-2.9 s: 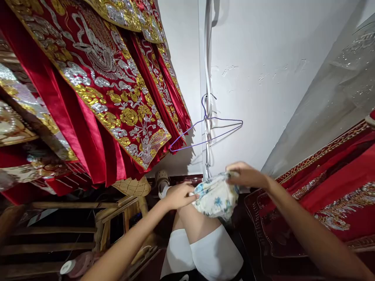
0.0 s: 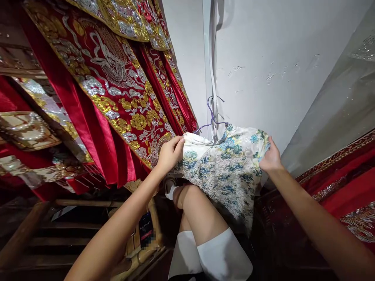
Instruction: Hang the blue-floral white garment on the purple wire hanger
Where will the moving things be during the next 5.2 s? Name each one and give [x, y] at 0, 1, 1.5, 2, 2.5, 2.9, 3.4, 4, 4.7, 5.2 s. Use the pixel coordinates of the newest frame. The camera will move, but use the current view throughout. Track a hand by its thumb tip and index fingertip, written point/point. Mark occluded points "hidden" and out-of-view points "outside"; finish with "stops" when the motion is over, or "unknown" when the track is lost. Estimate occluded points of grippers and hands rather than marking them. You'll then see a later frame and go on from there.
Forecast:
blue-floral white garment: [226, 165] [187, 205] [210, 156] [215, 165] [211, 167] [222, 162] [218, 161] [226, 166] [224, 173] [224, 191]
purple wire hanger: [214, 129] [190, 157] [219, 130] stops
left hand: [184, 141]/[186, 145] [216, 151]/[215, 137] [206, 164]/[200, 156] [217, 195]/[209, 181] [187, 191]/[185, 191] [224, 198]/[223, 198] [223, 194]/[220, 198] [203, 134]/[206, 137] [188, 182]/[187, 183] [225, 190]/[228, 192]
right hand: [267, 136]/[243, 138] [214, 171]/[212, 147] [241, 133]/[246, 125] [224, 188]/[225, 188] [234, 185]/[239, 198] [219, 193]/[223, 203] [227, 126]/[226, 131] [217, 153]/[217, 159] [216, 206]/[219, 214] [230, 186]/[224, 188]

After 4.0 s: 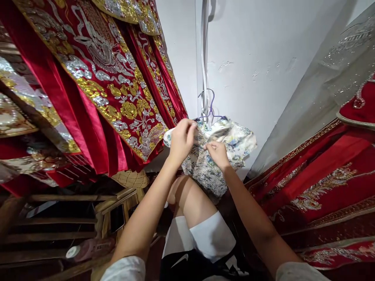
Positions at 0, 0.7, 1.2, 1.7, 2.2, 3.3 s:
blue-floral white garment: [214, 156] [212, 164] [212, 179] [212, 180] [219, 171] [217, 170]
left hand: [194, 127]/[196, 129] [179, 173]/[178, 174] [212, 177]/[215, 179] [210, 178]/[211, 169] [207, 183]/[199, 189] [189, 183]/[183, 180]
right hand: [206, 145]/[206, 151] [205, 193]/[207, 200] [217, 175]/[212, 177] [203, 184]/[203, 178] [222, 148]/[231, 151] [232, 140]/[239, 147]

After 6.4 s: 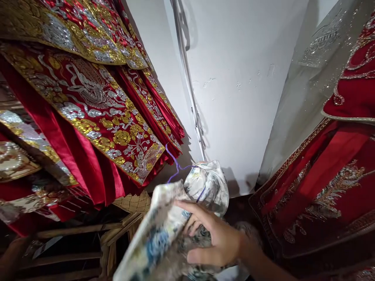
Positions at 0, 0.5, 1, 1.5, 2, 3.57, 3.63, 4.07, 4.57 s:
blue-floral white garment: [179, 222] [202, 177] [205, 180] [206, 176] [204, 171] [211, 166] [209, 167] [204, 165] [208, 168]
right hand: [190, 273]/[179, 205] [231, 192]/[224, 198] [214, 195]/[219, 199] [211, 196]/[215, 208] [230, 191]/[235, 199] [201, 150]/[203, 160] [200, 151]/[204, 161] [199, 155]/[204, 164] [211, 192]/[216, 204]

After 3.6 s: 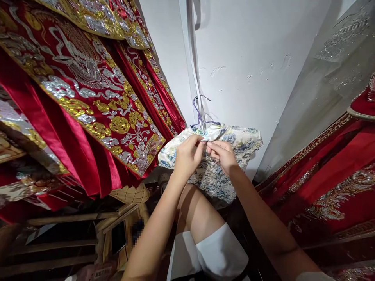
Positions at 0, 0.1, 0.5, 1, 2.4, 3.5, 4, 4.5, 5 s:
blue-floral white garment: [216, 160] [213, 161] [207, 159] [209, 162] [215, 193] [212, 172] [210, 169] [224, 157] [216, 167]
left hand: [203, 141]/[204, 143] [203, 142]/[203, 144] [197, 143]/[196, 145] [162, 176]/[164, 178] [204, 176]/[212, 172] [172, 168]/[172, 171] [179, 141]/[180, 138] unknown
right hand: [206, 142]/[207, 153] [204, 143]/[208, 154] [202, 147]/[206, 157] [212, 186]/[216, 198] unknown

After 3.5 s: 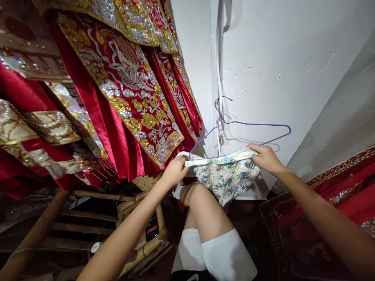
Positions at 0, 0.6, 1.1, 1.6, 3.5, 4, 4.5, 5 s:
blue-floral white garment: [226, 175] [225, 171] [240, 160] [231, 170] [219, 157] [210, 165] [217, 169] [219, 166]
left hand: [187, 166]/[187, 168] [197, 140]/[197, 138] unknown
right hand: [254, 159]/[244, 155] [261, 149]/[262, 127] [270, 128]/[269, 136] [273, 139]/[251, 144] [239, 141]/[250, 118] [234, 178]/[237, 169] unknown

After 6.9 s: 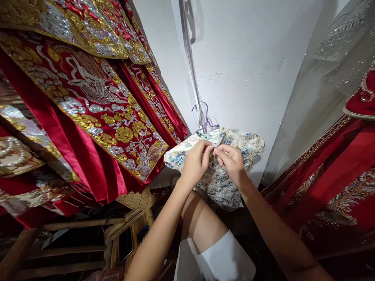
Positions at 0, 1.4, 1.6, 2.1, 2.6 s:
blue-floral white garment: [218, 165] [231, 199] [226, 196] [205, 176] [206, 176]
left hand: [211, 148]/[213, 149] [224, 191]/[223, 178] [202, 170]/[211, 161] [185, 181]/[179, 188] [178, 174]/[175, 175]
right hand: [214, 150]/[213, 157] [213, 168]/[215, 178] [204, 177]/[209, 182] [219, 146]/[211, 138] [229, 154]/[226, 155]

